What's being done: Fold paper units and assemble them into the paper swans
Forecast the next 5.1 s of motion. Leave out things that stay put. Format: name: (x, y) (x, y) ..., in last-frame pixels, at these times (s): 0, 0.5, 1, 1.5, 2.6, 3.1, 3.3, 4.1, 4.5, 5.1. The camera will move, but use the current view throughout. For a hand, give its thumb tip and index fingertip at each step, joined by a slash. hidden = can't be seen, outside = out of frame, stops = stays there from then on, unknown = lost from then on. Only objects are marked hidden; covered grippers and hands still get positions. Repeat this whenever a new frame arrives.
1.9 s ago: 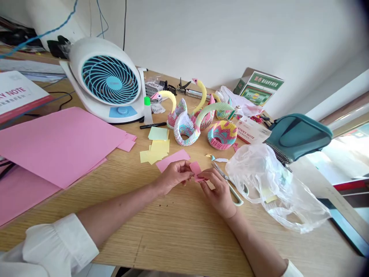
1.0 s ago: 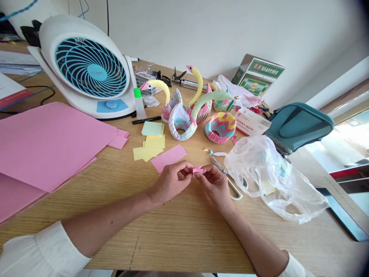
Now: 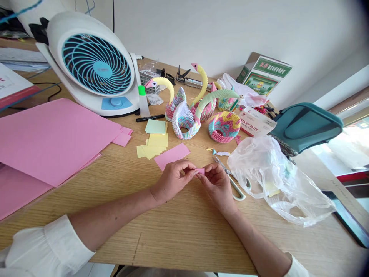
small pink paper piece: (200, 172) (201, 171) (199, 168) (198, 168) (196, 170) (200, 166) (197, 166) stops
left hand: (198, 171)/(199, 173) (199, 169)/(196, 174) (198, 166)/(196, 170) (198, 165)/(195, 170) (196, 165)/(190, 171) (201, 173)/(196, 172) (199, 172)/(197, 170) (199, 168)/(193, 173) (196, 166)/(193, 171) (201, 172)/(197, 175)
right hand: (199, 174)/(206, 172) (195, 175)/(195, 176) (199, 172)/(198, 180) (194, 174)/(195, 178) (199, 172)/(201, 180) (203, 169)/(204, 178) (203, 169)/(202, 175) (204, 171)/(204, 170) (203, 178)/(198, 174) (206, 169)/(205, 172)

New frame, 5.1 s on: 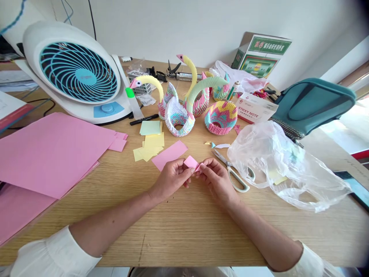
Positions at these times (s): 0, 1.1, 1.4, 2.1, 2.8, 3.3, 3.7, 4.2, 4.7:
small pink paper piece: (192, 164) (193, 163) (192, 164) (193, 163) (193, 163) (192, 163) (194, 161) (196, 162) (200, 172)
right hand: (202, 165)/(202, 168) (201, 165)/(203, 168) (201, 165)/(202, 167) (198, 166)/(198, 171) (197, 167)/(198, 172) (196, 167)/(197, 174) (195, 169)/(196, 177) (192, 172)/(201, 184) (199, 167)/(201, 172)

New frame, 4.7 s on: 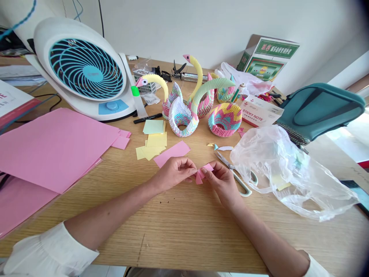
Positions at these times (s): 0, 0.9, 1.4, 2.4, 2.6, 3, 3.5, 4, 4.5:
small pink paper piece: (202, 173) (192, 174) (191, 175) (193, 178) (194, 178) (192, 175) (192, 176) (191, 176) (195, 168)
left hand: (201, 171)/(197, 173) (192, 168)/(193, 170) (195, 167)/(194, 170) (196, 170)/(192, 174) (196, 171)/(193, 175) (196, 169)/(193, 171) (195, 169)/(193, 172) (196, 168)/(193, 172) (201, 171)/(197, 174)
right hand: (202, 169)/(204, 174) (204, 175)/(197, 172) (202, 180)/(190, 172) (194, 173)/(195, 176) (194, 172)/(195, 177) (194, 172)/(196, 177) (194, 172)/(198, 180) (201, 177)/(195, 174) (198, 170)/(201, 173)

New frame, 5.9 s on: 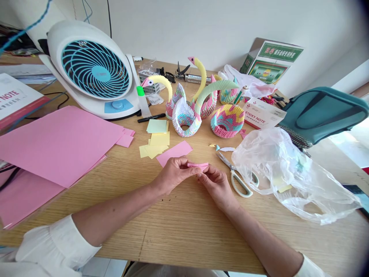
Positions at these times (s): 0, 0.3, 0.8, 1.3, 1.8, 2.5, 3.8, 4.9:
small pink paper piece: (198, 166) (201, 166) (199, 166) (198, 167) (198, 166) (196, 167) (197, 169) (192, 175)
right hand: (197, 172)/(199, 179) (200, 172)/(202, 178) (197, 173)/(201, 180) (202, 170)/(202, 174) (203, 168)/(203, 172) (204, 168)/(203, 172) (202, 169)/(201, 172) (198, 171)/(203, 167)

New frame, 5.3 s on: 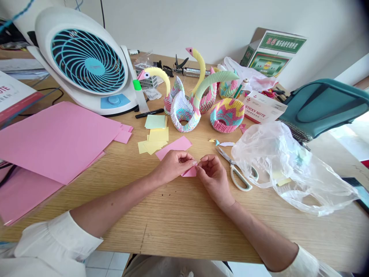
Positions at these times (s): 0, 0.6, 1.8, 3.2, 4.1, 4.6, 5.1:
small pink paper piece: (190, 172) (191, 172) (194, 161) (194, 160) (195, 161) stops
left hand: (198, 162)/(195, 167) (197, 162)/(195, 165) (202, 162)/(198, 163) (199, 163)/(200, 165) (202, 162)/(199, 160) (202, 162)/(200, 164) (199, 158)/(199, 165)
right hand: (197, 166)/(202, 162) (196, 166)/(200, 162) (204, 162)/(204, 164) (204, 162)/(203, 164) (203, 162)/(203, 167) (201, 164)/(202, 168) (199, 164)/(201, 168)

